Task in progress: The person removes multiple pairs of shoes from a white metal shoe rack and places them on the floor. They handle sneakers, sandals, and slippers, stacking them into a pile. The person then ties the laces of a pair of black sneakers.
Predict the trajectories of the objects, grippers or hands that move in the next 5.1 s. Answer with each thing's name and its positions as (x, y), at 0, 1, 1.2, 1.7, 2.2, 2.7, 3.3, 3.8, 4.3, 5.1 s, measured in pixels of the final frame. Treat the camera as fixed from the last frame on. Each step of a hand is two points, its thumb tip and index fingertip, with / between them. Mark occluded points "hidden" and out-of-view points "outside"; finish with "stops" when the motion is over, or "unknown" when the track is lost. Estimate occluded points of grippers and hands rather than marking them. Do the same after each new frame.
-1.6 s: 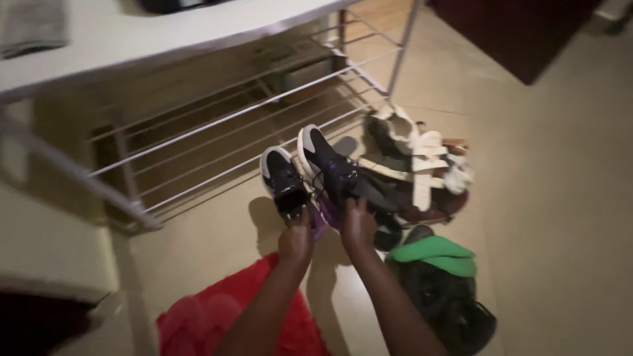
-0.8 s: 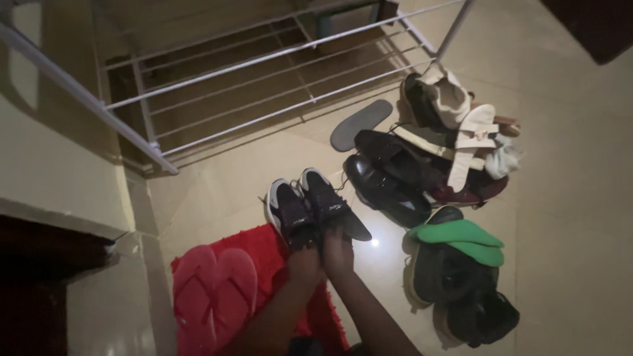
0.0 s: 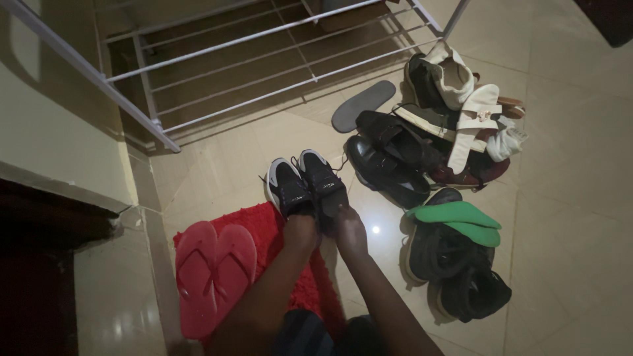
black and purple sneaker: (292, 195) (291, 192) (289, 191) (293, 199) (265, 190) (262, 198) (264, 198) (295, 187) (295, 189) (300, 188)
black and purple sneaker: (324, 188) (327, 188) (324, 187) (348, 181) (356, 192) stops
left hand: (310, 221)/(309, 224) (307, 217)/(304, 211) (304, 214)/(299, 211) (306, 238)/(295, 228) (275, 224)/(270, 219) (270, 232)/(267, 232) (273, 229)/(272, 227) (300, 217)/(297, 210) stops
right hand: (340, 222)/(338, 213) (321, 234)/(320, 231) (317, 234)/(328, 217) (351, 209)/(348, 203) (349, 219)/(356, 218) (309, 219)/(307, 208) (317, 190)/(316, 182) (380, 192)/(379, 186) (332, 219)/(345, 215) (373, 180)/(378, 184)

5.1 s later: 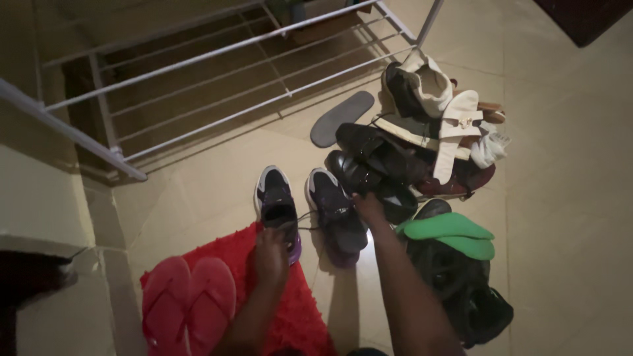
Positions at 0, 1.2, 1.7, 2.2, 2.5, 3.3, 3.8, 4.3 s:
black and purple sneaker: (336, 215) (336, 211) (335, 208) (332, 210) (332, 210) (327, 224) (331, 223) (328, 228)
left hand: (279, 241)/(279, 237) (339, 223)/(338, 218) (332, 231)/(332, 224) (309, 231)/(313, 227) (333, 255)/(335, 243) (334, 262)/(332, 250) (328, 245)/(327, 245) (296, 233)/(294, 226)
right hand: (356, 194)/(361, 198) (371, 214)/(369, 207) (337, 247)/(337, 234) (339, 253)/(345, 240) (349, 244)/(346, 238) (352, 249)/(346, 247) (338, 259)/(345, 245) (343, 263)/(343, 246)

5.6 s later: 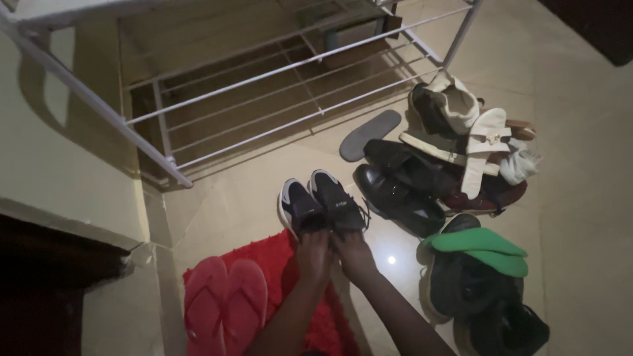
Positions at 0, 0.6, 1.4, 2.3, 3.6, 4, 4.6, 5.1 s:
black and purple sneaker: (302, 213) (298, 206) (254, 209) (259, 193) stops
black and purple sneaker: (337, 207) (333, 202) (289, 200) (300, 182) stops
white sandal with gold buckle: (483, 149) (483, 149) (483, 149) (483, 149) (483, 149) (483, 149) (488, 140) (509, 117)
green slippers: (483, 249) (483, 249) (483, 249) (511, 239) (484, 224) (504, 205) stops
left hand: (329, 249)/(326, 231) (313, 238)/(314, 225) (275, 233)/(273, 220) (466, 245)/(475, 237) (431, 183)/(436, 174) (451, 160)/(456, 151) (459, 154)/(464, 143) (488, 132)/(482, 120)
right hand: (341, 248)/(334, 231) (321, 239)/(323, 239) (282, 237)/(278, 228) (496, 258)/(503, 253) (483, 221)/(522, 234) (462, 174)/(482, 173) (467, 153)/(507, 151) (481, 139)/(516, 133)

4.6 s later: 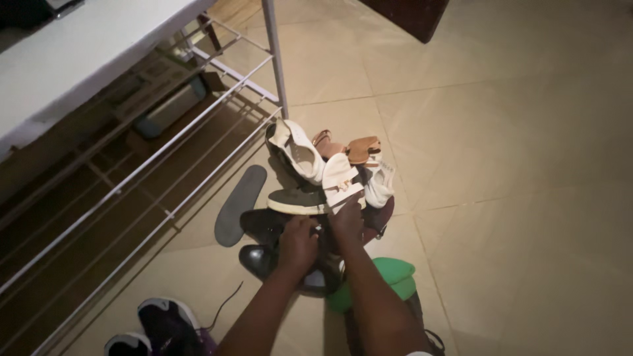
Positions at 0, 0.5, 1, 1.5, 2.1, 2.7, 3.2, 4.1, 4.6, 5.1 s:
white sandal with gold buckle: (342, 188) (345, 171) (315, 184) (311, 188) (304, 192) (304, 199) (307, 199) (301, 199) (207, 282) (210, 303)
white sandal with gold buckle: hidden hidden hidden (361, 156) (382, 161) (340, 179) (343, 183) (338, 185) (238, 260) (232, 278)
left hand: (316, 237)/(315, 223) (331, 201)/(322, 189) (306, 187)/(306, 193) (302, 190)/(303, 195) (294, 198)/(297, 201) (297, 213)/(302, 209) (300, 213)/(306, 210) (298, 219)/(301, 216) (212, 301)/(220, 297) (208, 320)/(210, 319)
right hand: (329, 211)/(362, 194) (331, 203)/(357, 185) (371, 166)/(379, 155) (354, 181)/(357, 175) (396, 211)/(400, 210) (338, 226)/(342, 225) (331, 207)/(342, 197) (323, 193)/(324, 182) (225, 272)/(220, 264) (215, 286)/(215, 280)

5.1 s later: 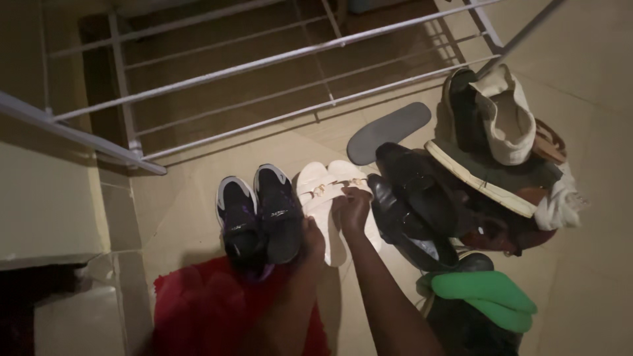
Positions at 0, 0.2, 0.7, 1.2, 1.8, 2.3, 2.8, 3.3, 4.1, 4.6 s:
white sandal with gold buckle: (354, 200) (342, 197) (354, 196) (352, 196) (364, 200) (363, 206) stops
black leather loafer: (410, 227) (410, 227) (410, 227) (410, 227) (410, 227) (410, 227) (413, 213) (418, 218) (412, 216) (411, 215)
black leather loafer: (417, 188) (417, 188) (417, 188) (417, 188) (417, 188) (417, 188) (446, 190) (442, 189) (462, 198) (438, 213)
left hand: (308, 218)/(307, 218) (307, 214)/(306, 215) (316, 217)/(313, 212) (333, 197)/(329, 193) (347, 224)/(333, 206) (368, 219)/(361, 212) (460, 264)/(458, 259) (447, 260)/(444, 255) (429, 265)/(433, 261) (425, 272)/(424, 270)
right hand: (342, 197)/(345, 191) (334, 194)/(337, 190) (336, 197)/(342, 192) (337, 216)/(337, 201) (365, 224)/(376, 203) (378, 222)/(380, 208) (448, 240)/(450, 238) (464, 234)/(469, 239) (469, 239)/(470, 241) (438, 260)/(437, 259)

